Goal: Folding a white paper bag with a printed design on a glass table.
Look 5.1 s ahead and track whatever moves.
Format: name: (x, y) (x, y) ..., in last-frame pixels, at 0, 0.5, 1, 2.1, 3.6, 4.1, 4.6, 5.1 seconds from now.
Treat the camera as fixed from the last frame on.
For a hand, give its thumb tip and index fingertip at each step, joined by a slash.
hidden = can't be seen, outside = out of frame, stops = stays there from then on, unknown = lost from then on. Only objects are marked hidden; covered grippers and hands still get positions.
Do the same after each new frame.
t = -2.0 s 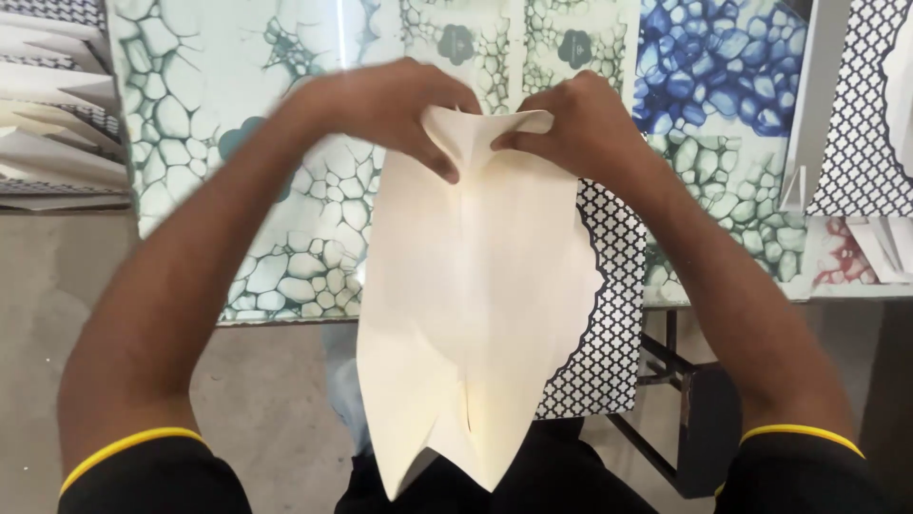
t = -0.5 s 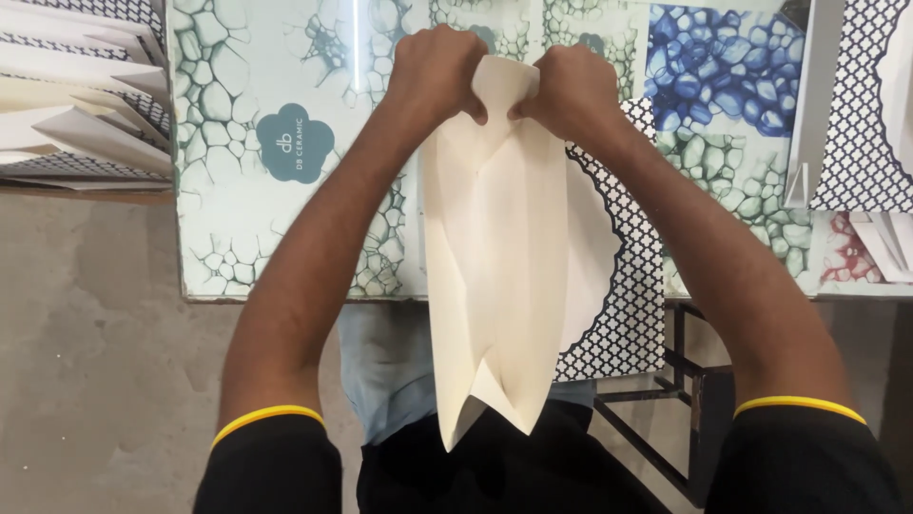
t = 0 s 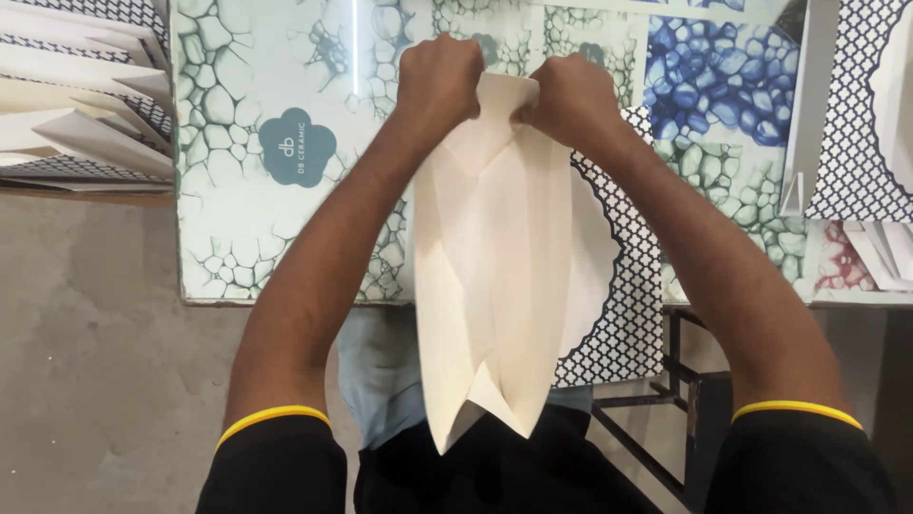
white paper bag with navy lattice print: (516, 254) (509, 249) (504, 248) (512, 244) (486, 198) (499, 194) (518, 202) (529, 203)
left hand: (469, 114)/(474, 80) (483, 175)/(500, 125) (472, 197)/(498, 130) (480, 177)/(504, 117) (487, 271)/(490, 228) (485, 254)/(485, 228) (493, 316)/(465, 289) (463, 314)/(459, 287)
right hand: (518, 119)/(531, 96) (521, 113)/(535, 97) (516, 113)/(527, 98) (513, 115)/(514, 105) (509, 94)/(529, 85) (457, 324)/(498, 266) (498, 316)/(494, 297) (499, 312)/(498, 297)

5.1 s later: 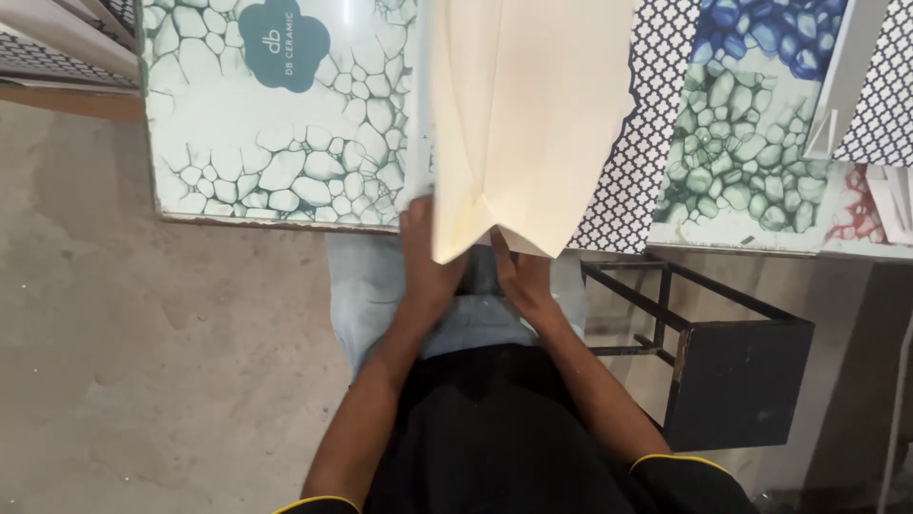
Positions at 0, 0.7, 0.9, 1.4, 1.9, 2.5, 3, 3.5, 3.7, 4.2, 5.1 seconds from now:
white paper bag with navy lattice print: (542, 107) (541, 106) (536, 106) (544, 109) (560, 122) (555, 124) (560, 124) (569, 121) (564, 123) (555, 128) (516, 109)
left hand: (464, 228)/(461, 196) (495, 236)/(508, 217) (486, 253)/(490, 246) (480, 265)/(478, 229) (546, 168)/(537, 123) (490, 293)/(500, 240) (477, 230)/(442, 202) (445, 195)/(415, 158) (484, 212)/(491, 181) (448, 247)/(455, 231) (472, 263)/(471, 267)
right hand: (500, 233)/(500, 218) (502, 248)/(496, 235) (507, 246)/(501, 234) (526, 256)/(518, 225) (542, 259)/(504, 233) (522, 262)/(494, 211) (496, 208)/(501, 209) (462, 179)/(463, 182) (475, 180)/(466, 171) (472, 202)/(466, 178) (481, 205)/(464, 178)

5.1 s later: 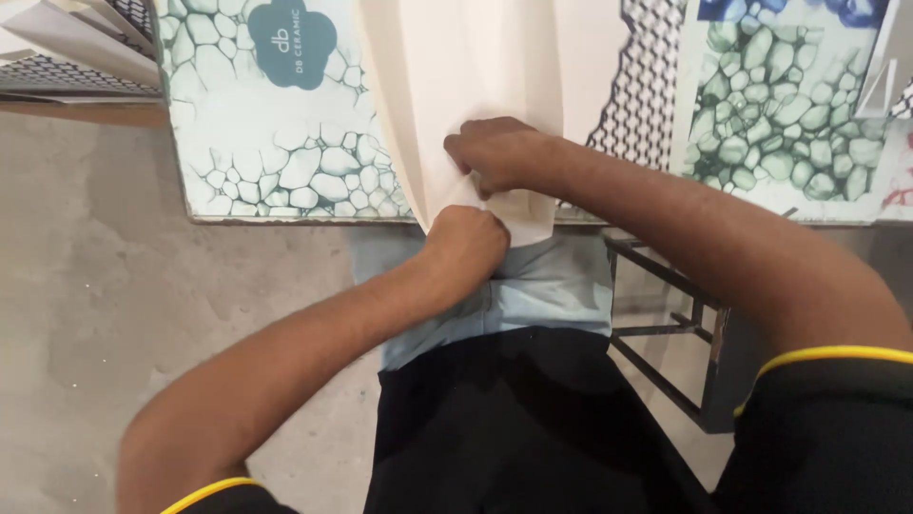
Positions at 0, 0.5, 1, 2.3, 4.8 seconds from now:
white paper bag with navy lattice print: (514, 93) (517, 92) (526, 86) (520, 71) (524, 115)
left hand: (476, 254)/(475, 258) (471, 238)/(472, 226) (466, 233)/(469, 229) (471, 165)/(429, 147) outside
right hand: (484, 194)/(465, 167) (481, 192)/(479, 165) (500, 208)/(493, 189) (516, 148)/(534, 138) outside

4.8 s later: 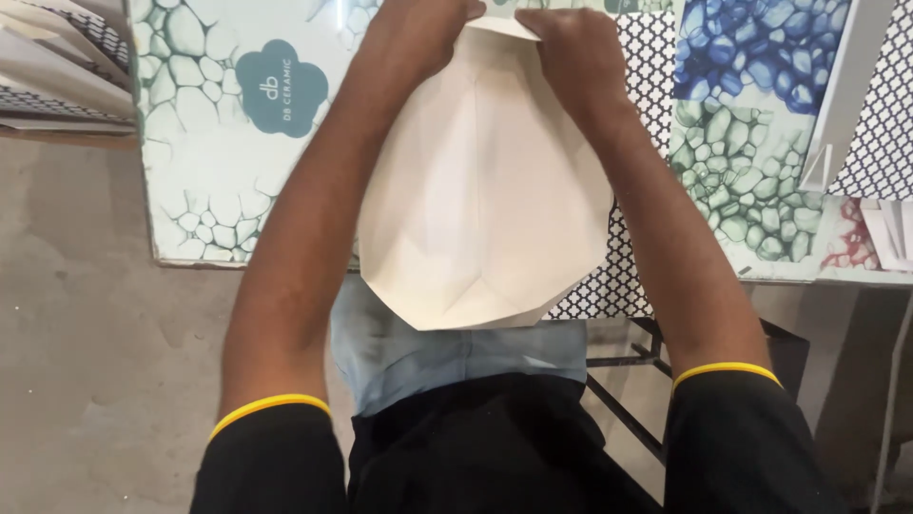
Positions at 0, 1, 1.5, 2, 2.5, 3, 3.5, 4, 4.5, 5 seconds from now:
white paper bag with navy lattice print: (506, 178) (507, 204) (507, 212) (510, 206) (511, 204) (510, 205) (512, 203) (510, 200) (511, 194) (510, 202)
left hand: (471, 23)/(471, 9) (487, 134)/(484, 62) (512, 190)/(532, 163) (512, 141)/(520, 82) (512, 116)/(524, 66) (513, 136)/(511, 109) (485, 140)/(505, 64) (494, 142)/(511, 63) (502, 121)/(519, 49) (423, 126)/(428, 65)
right hand: (540, 27)/(524, 15) (541, 81)/(546, 60) (541, 84)/(531, 60) (548, 47)/(553, 42) (549, 62)/(532, 49) (543, 91)/(524, 66) (538, 130)/(536, 73) (533, 146)/(533, 76) (532, 148)/(540, 67) (534, 153)/(555, 77)

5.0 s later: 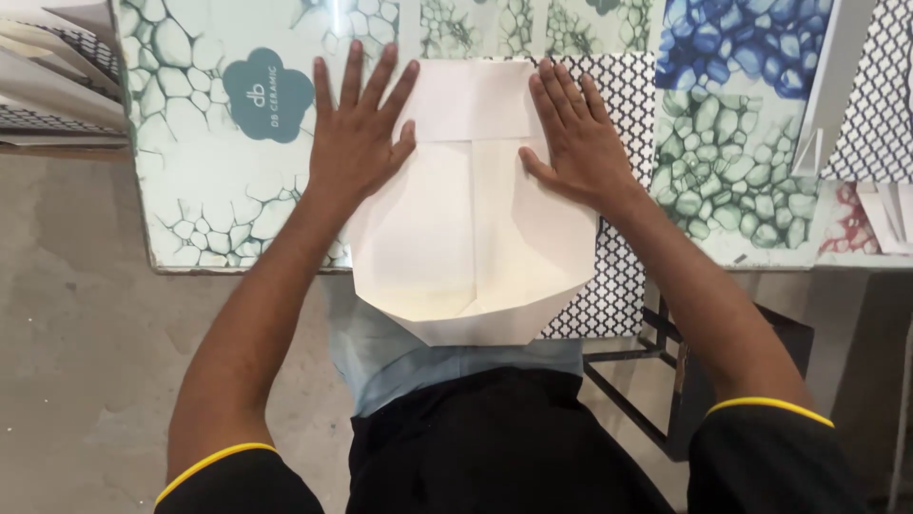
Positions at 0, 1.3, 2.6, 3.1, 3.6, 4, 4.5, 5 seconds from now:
white paper bag with navy lattice print: (499, 200) (494, 202) (503, 140) (501, 145) (506, 138) (509, 141) (508, 132) (506, 145)
left hand: (410, 127)/(413, 67) (365, 160)/(337, 112) (460, 259)/(431, 217) (417, 253)/(352, 219) (419, 249)/(348, 212) (424, 241)/(347, 212) (419, 238)/(335, 205) (424, 249)/(363, 228)
right hand: (522, 150)/(540, 74) (530, 145)/(564, 78) (425, 65)/(468, 6) (442, 54)/(448, 7) (430, 14)/outside (432, 15)/outside (444, 3)/outside (455, 14)/outside

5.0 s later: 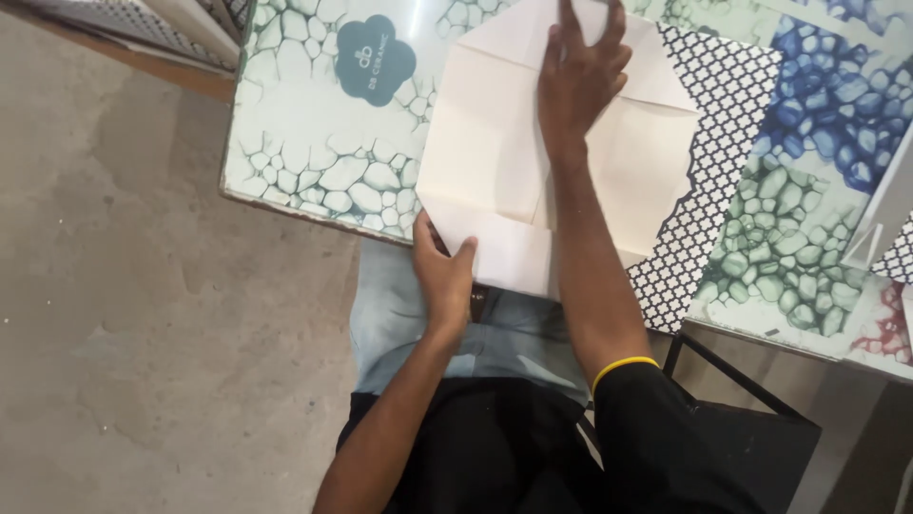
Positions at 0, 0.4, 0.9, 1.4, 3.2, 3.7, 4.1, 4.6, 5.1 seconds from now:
white paper bag with navy lattice print: (578, 160) (608, 166) (615, 165) (600, 157) (617, 142) (625, 154) (631, 153) (630, 154) (647, 144)
left hand: (474, 239)/(420, 205) (476, 237)/(461, 197) (505, 245)/(528, 199) (473, 254)/(459, 217) (479, 180)/(472, 96) (531, 206)/(569, 153) (581, 214)/(576, 159) (499, 145)/(515, 141) (563, 234)/(532, 281)
right hand: (560, 31)/outside (552, 26)/outside (565, 13)/(570, 24) (555, 63)/(581, 46) (569, 17)/(597, 10) (649, 1)/outside (590, 63)/(587, 31) (562, 164)/(576, 120) (547, 188)/(566, 146)

